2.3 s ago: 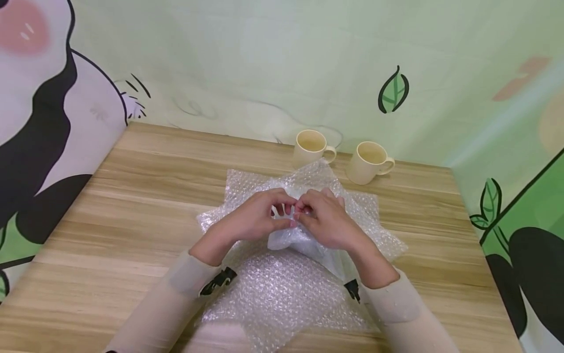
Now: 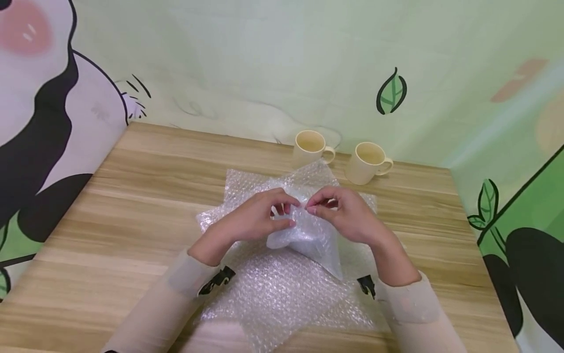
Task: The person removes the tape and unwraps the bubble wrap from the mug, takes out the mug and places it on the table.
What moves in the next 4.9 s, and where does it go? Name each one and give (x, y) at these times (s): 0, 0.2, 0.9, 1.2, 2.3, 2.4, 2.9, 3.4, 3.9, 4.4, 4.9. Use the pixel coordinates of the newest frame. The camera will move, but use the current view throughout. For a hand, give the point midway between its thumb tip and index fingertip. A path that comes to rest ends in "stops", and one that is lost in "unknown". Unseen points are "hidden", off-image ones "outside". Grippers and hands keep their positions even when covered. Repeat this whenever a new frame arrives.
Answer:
bubble wrap sheet: (308, 229) (309, 231) (311, 231) (313, 232) (322, 231) stops
strip of clear tape: (304, 208) (308, 207) (326, 204) (338, 203) hidden hidden hidden (388, 218) (392, 221) (396, 228) (398, 229)
right hand: (304, 207) (307, 206) (323, 202) (337, 202) (360, 203) (360, 203) (358, 207) (361, 213) (371, 216) (377, 222) (376, 225)

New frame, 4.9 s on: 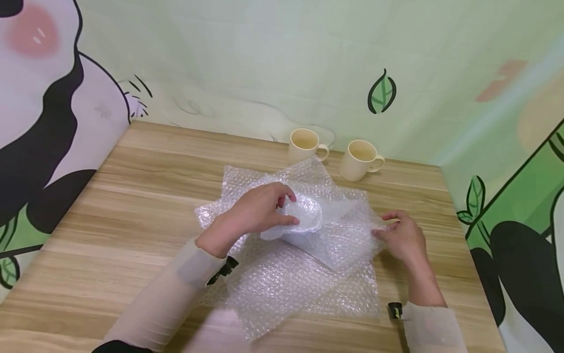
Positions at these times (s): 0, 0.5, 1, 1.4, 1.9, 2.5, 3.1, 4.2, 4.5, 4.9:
bubble wrap sheet: (319, 225) (320, 225) (319, 225) (318, 224) (318, 224) (316, 224) (312, 222) (307, 214) (304, 213) (302, 212)
strip of clear tape: (388, 224) (389, 223) (392, 234) stops
left hand: (292, 210) (292, 210) (292, 211) (292, 210) (293, 209) (297, 214) (292, 211) (257, 185) (250, 191) (237, 194)
right hand: (368, 220) (370, 219) (333, 229) stops

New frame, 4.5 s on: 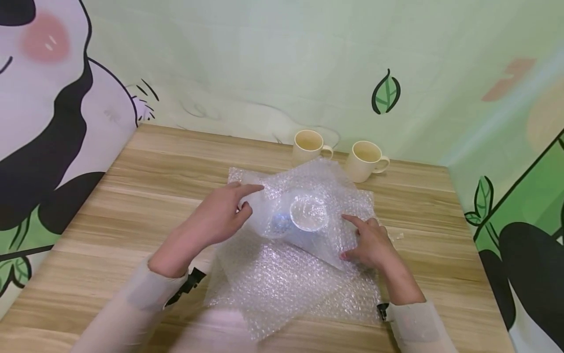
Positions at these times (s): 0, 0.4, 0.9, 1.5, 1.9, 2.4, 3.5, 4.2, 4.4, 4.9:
bubble wrap sheet: (308, 214) (306, 213) (303, 214) (301, 220) (300, 230) (300, 232) (299, 238) stops
left hand: (254, 192) (242, 195) (228, 199) (222, 206) (227, 209) (236, 217) (243, 230) (242, 231) (242, 232) (260, 246)
right hand: (335, 230) (335, 231) (335, 231) (335, 231) (334, 231) (335, 231) (337, 228) (337, 228) (337, 229) (330, 219)

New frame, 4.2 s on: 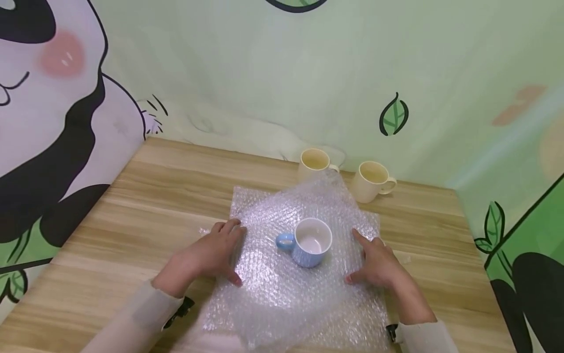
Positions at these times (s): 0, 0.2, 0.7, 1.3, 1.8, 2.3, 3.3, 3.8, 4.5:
left hand: (244, 248) (244, 248) (263, 264) (268, 284) (268, 284) unknown
right hand: (341, 247) (342, 249) (335, 238) (323, 233) (318, 233) (317, 234) (324, 237) (308, 240) (307, 238)

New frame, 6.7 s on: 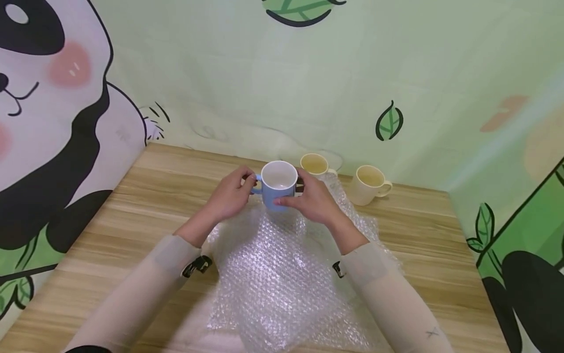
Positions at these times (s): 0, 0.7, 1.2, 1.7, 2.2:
blue mug with white interior: (279, 185) (268, 172) (263, 168) stops
left hand: (255, 179) (247, 163) (244, 160) stops
right hand: (277, 186) (269, 170) (265, 167) stops

